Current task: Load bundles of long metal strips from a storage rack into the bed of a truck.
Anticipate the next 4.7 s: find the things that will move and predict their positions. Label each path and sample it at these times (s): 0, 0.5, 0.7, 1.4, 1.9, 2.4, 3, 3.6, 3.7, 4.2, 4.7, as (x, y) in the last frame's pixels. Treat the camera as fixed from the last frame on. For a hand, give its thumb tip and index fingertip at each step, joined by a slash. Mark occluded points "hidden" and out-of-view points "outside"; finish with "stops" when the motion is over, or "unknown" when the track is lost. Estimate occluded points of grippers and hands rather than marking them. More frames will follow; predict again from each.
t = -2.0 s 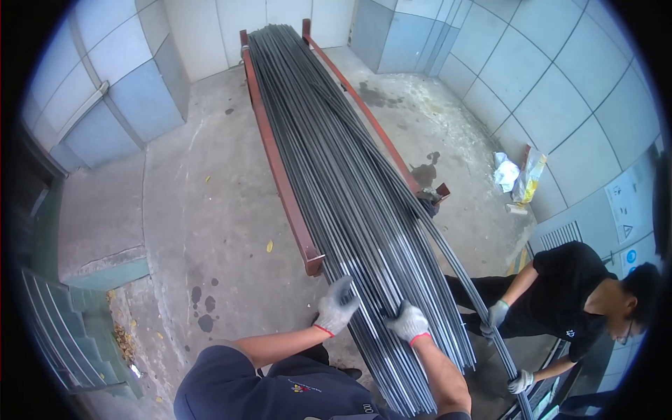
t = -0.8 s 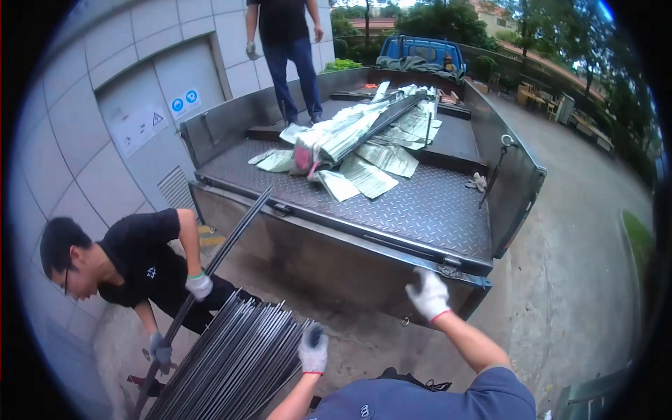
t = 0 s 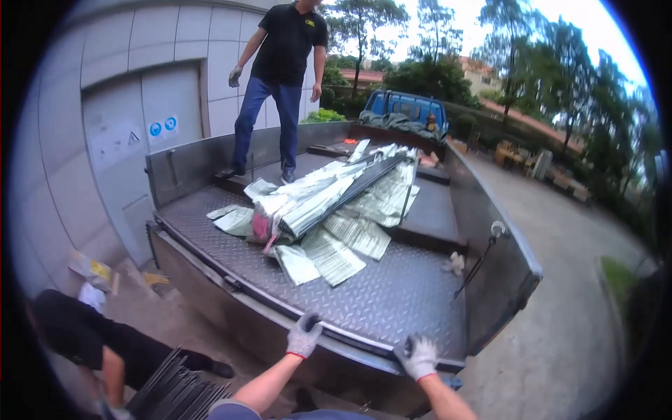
left hand: (318, 325)/(315, 315) (316, 297)/(317, 289) (314, 296)/(314, 289) (311, 294)/(309, 287) (309, 294)/(309, 287) (290, 284)/(287, 280) (286, 283)/(284, 279) stops
right hand: (396, 352)/(410, 340) (391, 328)/(407, 315) (383, 317)/(397, 306) (375, 312)/(390, 301) (384, 312)/(397, 303) (388, 311)/(401, 301) (381, 310)/(395, 302) stops

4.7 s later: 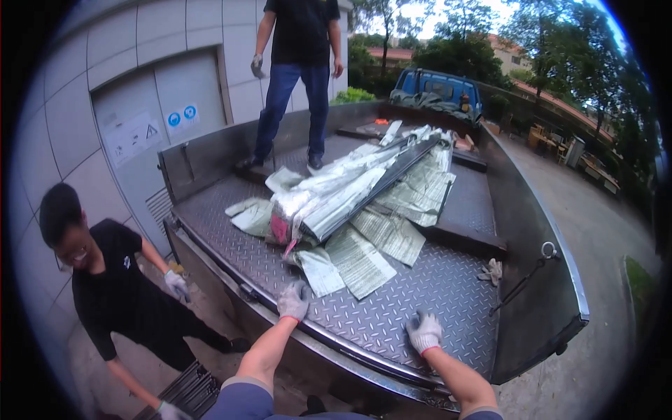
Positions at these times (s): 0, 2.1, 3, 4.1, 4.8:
bundle of long dark metal rods: hidden (371, 195) (368, 197) (380, 198) (383, 201)
right hand: (408, 322)/(420, 312) (328, 220)/(320, 223) (323, 231)/(318, 231) (354, 224)/(345, 226) (351, 226)/(343, 225)

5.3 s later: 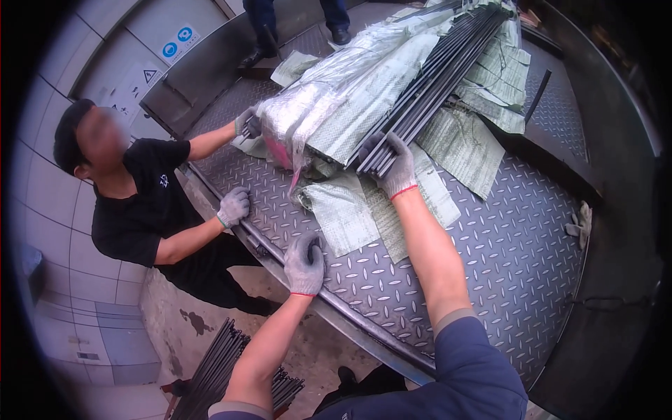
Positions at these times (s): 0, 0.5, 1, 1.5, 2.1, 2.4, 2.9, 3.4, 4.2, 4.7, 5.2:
bundle of long dark metal rods: (439, 86) (465, 94) (492, 199) (391, 302) (351, 393) (345, 414) (330, 411) (278, 403) (263, 385) (292, 358) (262, 387)
left hand: (317, 247)/(316, 236) (322, 243)/(321, 232) (345, 240)/(339, 227) (332, 366)/(323, 337) outside/(313, 419) outside outside outside/(251, 418) (237, 393)/(239, 389) (223, 414)/(233, 408) (220, 418)/(226, 414)
right hand: (396, 130)/(385, 133) (413, 144)/(410, 152) (379, 305)/(369, 316) (263, 391)/(274, 387) (374, 388)/(363, 394) (393, 370)/(360, 372) (395, 342)/(376, 341) (323, 369)/(310, 365) (275, 385)/(263, 373) (305, 359)/(290, 352) (300, 362)/(283, 351)

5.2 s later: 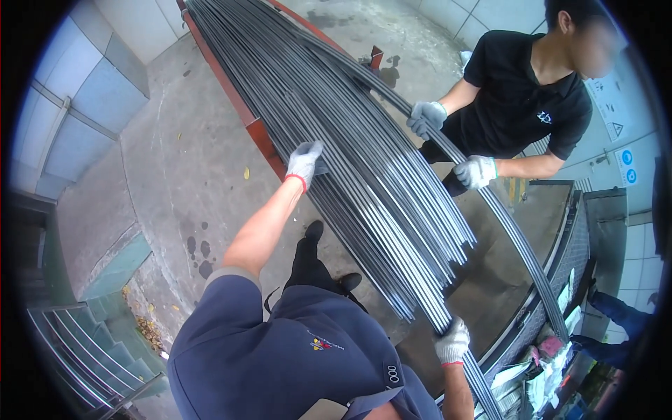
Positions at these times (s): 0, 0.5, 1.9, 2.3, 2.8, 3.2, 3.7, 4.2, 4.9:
bundle of long dark metal rods: (439, 315) (438, 315) (431, 302) (430, 305) (431, 305) (429, 302) (404, 268) (380, 220) (361, 196)
left hand: (319, 142)/(320, 146) (302, 119)/(304, 125) (298, 94)/(289, 92) (308, 123)/(304, 129) (295, 108)/(296, 118) (324, 132)/(331, 137) (394, 231)/(400, 236) (339, 145)/(346, 149) (386, 206)/(393, 212)
right hand: (437, 331)/(452, 320) (437, 333)/(453, 319) (436, 335)/(452, 323) (436, 332)/(453, 319) (437, 332)/(452, 318) (438, 332)/(451, 320) (432, 327)/(442, 316) (424, 308)/(437, 292) (416, 294)/(428, 278)

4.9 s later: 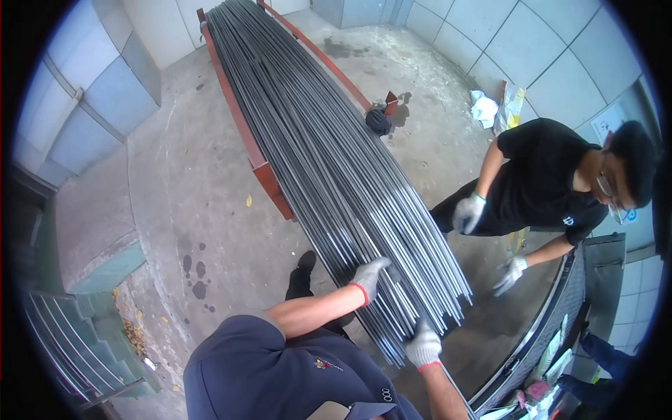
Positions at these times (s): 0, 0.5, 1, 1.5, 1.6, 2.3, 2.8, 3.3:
bundle of long dark metal rods: (362, 247) (347, 216) (326, 192) (316, 160) (304, 150) hidden hidden hidden
left hand: (387, 261)/(393, 267) (353, 197)/(360, 204) (344, 200)/(349, 204) (333, 177)/(338, 183) (326, 164)/(331, 171) (361, 229)/(367, 204) (374, 334)/(392, 330) (378, 416)/(390, 412)
right hand: (407, 344)/(421, 329) (417, 358)/(427, 345) (407, 376)/(417, 363) (368, 303)/(382, 287) (376, 324)/(390, 303) (417, 271)/(430, 274) (347, 401)/(349, 403) outside

